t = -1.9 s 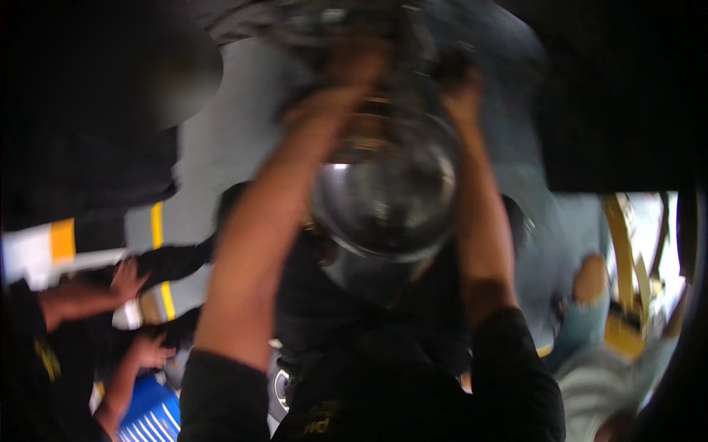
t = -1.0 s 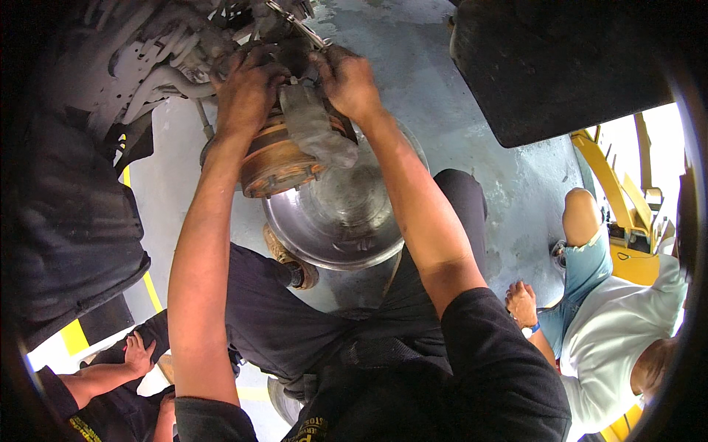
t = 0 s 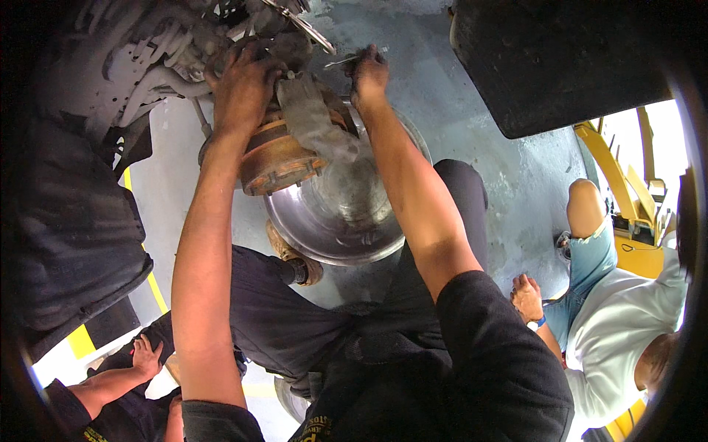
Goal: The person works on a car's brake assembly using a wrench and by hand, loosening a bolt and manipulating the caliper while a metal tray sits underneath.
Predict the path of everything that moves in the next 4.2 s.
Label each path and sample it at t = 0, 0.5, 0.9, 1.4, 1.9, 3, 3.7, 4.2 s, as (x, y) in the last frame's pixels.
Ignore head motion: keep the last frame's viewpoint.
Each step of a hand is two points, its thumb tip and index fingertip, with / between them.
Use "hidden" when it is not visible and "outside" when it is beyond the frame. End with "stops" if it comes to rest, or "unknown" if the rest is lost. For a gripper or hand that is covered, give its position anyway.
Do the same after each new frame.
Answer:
small silver combination wrench: (350, 60) (301, 55) (361, 97) (330, 51) (340, 71) (307, 53) (326, 51) (317, 54)
right hand: (363, 44)/(359, 45) (300, 58)/(307, 56) (376, 68)/(364, 68) (324, 53)/(329, 48) (348, 61)/(336, 68) (303, 47)/(315, 45) (319, 40)/(328, 45) (307, 47)/(320, 48)

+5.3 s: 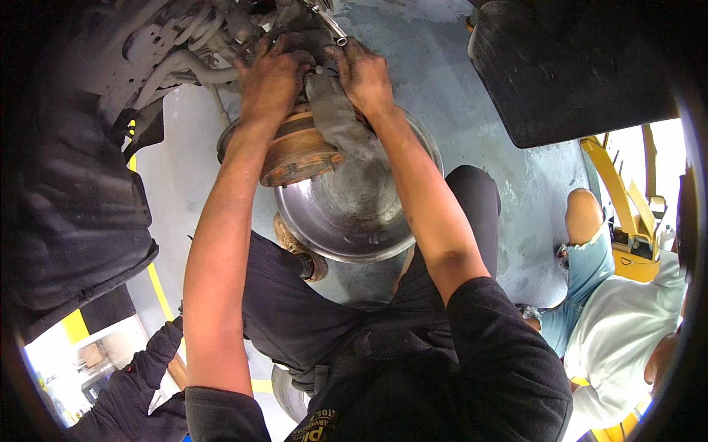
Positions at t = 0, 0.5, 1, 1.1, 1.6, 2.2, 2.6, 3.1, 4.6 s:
small silver combination wrench: (337, 55) (349, 50) (364, 74) (371, 74) (342, 52) (372, 60) (342, 50) (351, 51) (345, 51)
right hand: (337, 49)/(345, 49) (344, 42)/(354, 44) (382, 60)/(372, 64) (391, 65)/(379, 67) (340, 44)/(349, 45) (387, 52)/(384, 57) (338, 43)/(349, 46) (352, 45)/(359, 50) (348, 48)/(355, 45)

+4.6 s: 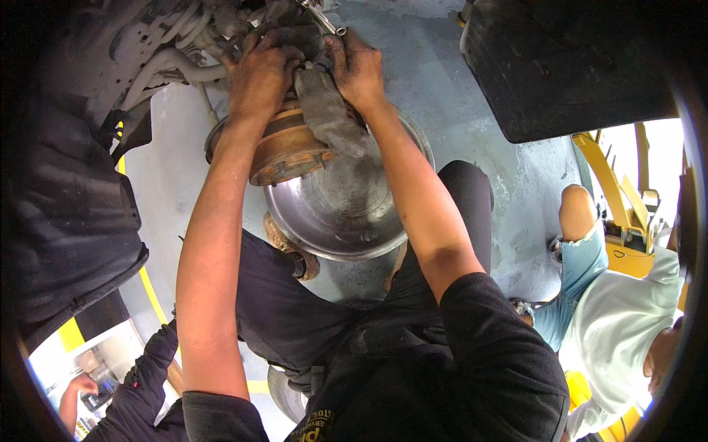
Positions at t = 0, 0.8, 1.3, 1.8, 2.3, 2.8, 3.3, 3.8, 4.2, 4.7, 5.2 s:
small silver combination wrench: (334, 46) (337, 48) (371, 70) (334, 46) (366, 59) (336, 45) (361, 50) (345, 43) (358, 46) (327, 41) (360, 50)
left hand: (292, 62)/(293, 52) (293, 61)/(297, 53) (291, 61)/(290, 51) (294, 61)/(293, 52) (295, 61)/(297, 52) (294, 61)/(294, 50) (287, 60)/(294, 47) (277, 64)/(296, 47) stops
right hand: (338, 43)/(345, 41) (333, 40)/(342, 42) (396, 63)/(381, 62) (331, 41)/(342, 37) (385, 47)/(378, 51) (332, 38)/(340, 41) (378, 36)/(371, 41) (346, 39)/(351, 42) (375, 31)/(368, 36) (320, 38)/(331, 36) (371, 37)/(366, 41)

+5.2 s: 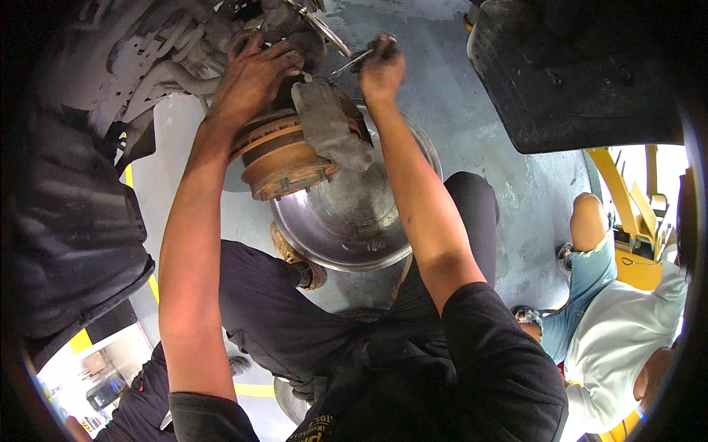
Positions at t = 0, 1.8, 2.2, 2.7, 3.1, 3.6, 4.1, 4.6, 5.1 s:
small silver combination wrench: (364, 56) (370, 55) (350, 60) (339, 60) (313, 62) (359, 66) (369, 63) (360, 59) (356, 48)
left hand: (278, 75)/(297, 56) (294, 61)/(270, 67) (298, 65)/(271, 69) (289, 63)/(277, 76) (288, 60)/(276, 65) stops
right hand: (375, 42)/(370, 47) (388, 36)/(376, 43) (353, 43)/(355, 52) (336, 48)/(346, 54) (306, 62)/(315, 56) (378, 52)/(369, 60) (387, 49)/(376, 57) (372, 40)/(366, 51) (349, 52)/(353, 51)

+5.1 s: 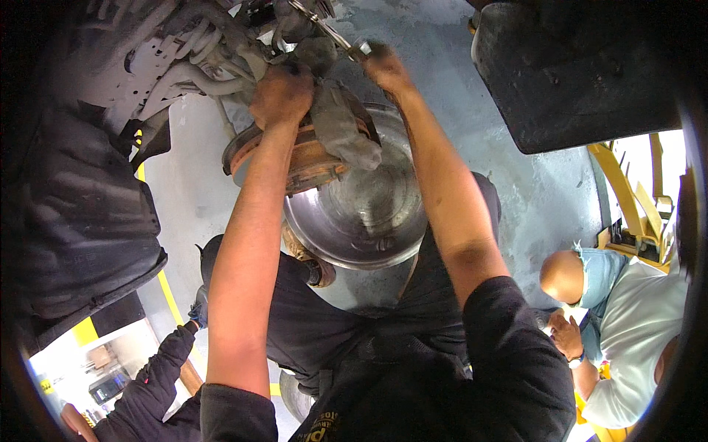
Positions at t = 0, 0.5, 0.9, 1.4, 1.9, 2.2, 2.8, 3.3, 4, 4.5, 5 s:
small silver combination wrench: (365, 53) (353, 74) (353, 74) (352, 75) (350, 73) (363, 80) (361, 55) (348, 56) (334, 64) (393, 72) (354, 59)
left hand: (302, 62)/(288, 67) (302, 65)/(288, 70) (303, 62)/(285, 69) (303, 69)/(293, 70) (314, 74)/(300, 74) (312, 65)/(297, 69) (311, 68)/(291, 78) (312, 68)/(291, 81) (312, 73)/(292, 78) stops
right hand: (359, 57)/(363, 56) (339, 76)/(336, 78) (341, 79)/(335, 77) (337, 79)/(339, 75) (336, 76)/(338, 74) (349, 71)/(353, 76) (352, 40)/(360, 47) (338, 53)/(338, 49) (317, 72)/(318, 69) (387, 58)/(379, 66) (341, 53)/(350, 55)

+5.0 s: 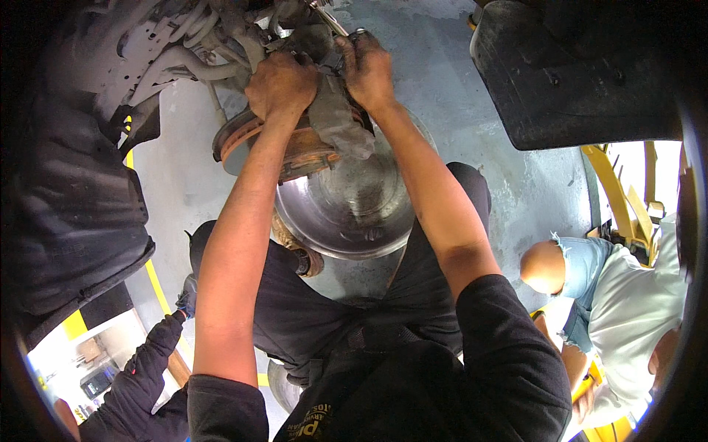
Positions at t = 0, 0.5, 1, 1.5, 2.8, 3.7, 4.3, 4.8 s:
small silver combination wrench: (352, 48) (377, 50) (371, 45) (362, 48) (366, 45) (360, 68) (347, 64) (343, 59)
left hand: (307, 61)/(284, 68) (308, 63)/(284, 70) (307, 62)/(284, 68) (305, 54)/(286, 65) (306, 54)/(295, 57) (309, 58)/(294, 57) (305, 57)/(283, 58) (258, 57)/(265, 57)
right hand: (338, 41)/(347, 43) (382, 40)/(375, 48) (372, 31)/(368, 42) (368, 37)/(367, 45) (374, 30)/(371, 42) (377, 53)/(368, 55) (339, 67)/(336, 65) (336, 58)/(343, 62)

